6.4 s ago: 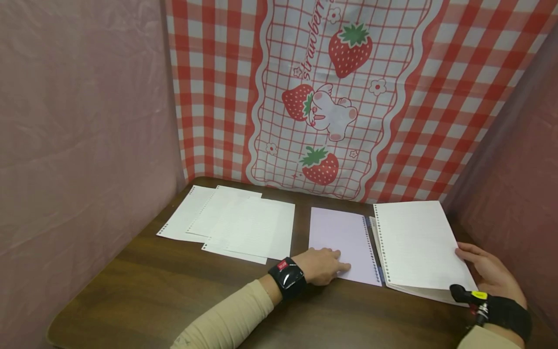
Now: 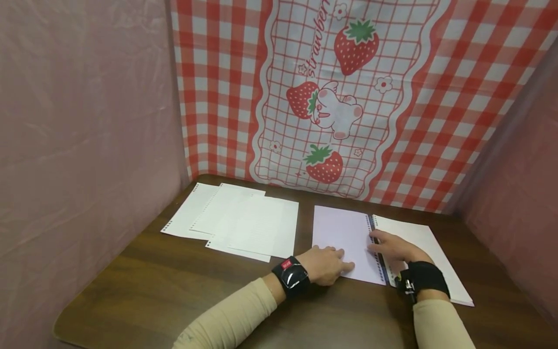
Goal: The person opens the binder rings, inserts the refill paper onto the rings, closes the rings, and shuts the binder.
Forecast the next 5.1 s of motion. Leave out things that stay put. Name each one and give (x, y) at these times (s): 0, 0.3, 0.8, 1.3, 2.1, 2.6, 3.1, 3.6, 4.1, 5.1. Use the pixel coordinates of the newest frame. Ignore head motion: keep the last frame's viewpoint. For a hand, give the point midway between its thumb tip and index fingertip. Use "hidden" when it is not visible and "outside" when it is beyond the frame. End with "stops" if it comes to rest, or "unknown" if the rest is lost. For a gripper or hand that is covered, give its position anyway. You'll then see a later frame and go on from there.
left hand: (349, 271) (349, 272) (349, 272) (349, 272) (347, 263) (313, 234) (296, 241) (292, 249) (295, 248) (288, 248)
right hand: (372, 240) (372, 235) (371, 228) (373, 236) (384, 245) (381, 245) (346, 215) (316, 222) (312, 223) (306, 227)

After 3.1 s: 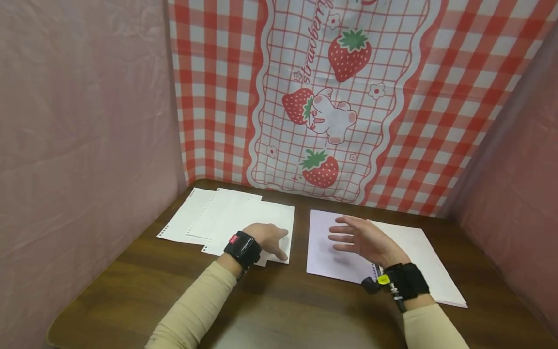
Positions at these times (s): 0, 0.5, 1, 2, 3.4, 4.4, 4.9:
white punched refill sheet: (261, 230) (261, 230) (261, 229) (261, 228) (283, 235) (317, 234) (330, 225)
left hand: (292, 245) (288, 253) (292, 251) (284, 251) (315, 258) (304, 264) (310, 252)
right hand: (342, 218) (312, 225) (308, 226) (302, 230) (310, 237) (342, 230) (359, 224)

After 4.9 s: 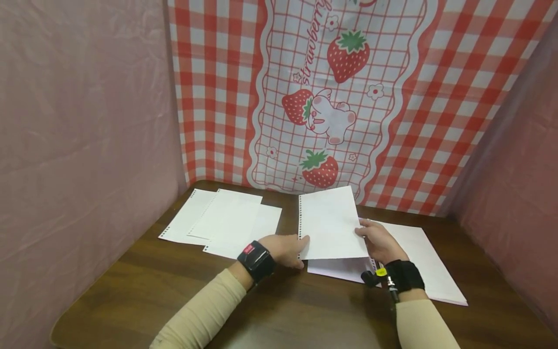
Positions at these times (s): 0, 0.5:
white punched refill sheet: (330, 225) (353, 214)
left hand: (311, 252) (329, 216)
right hand: (360, 224) (379, 215)

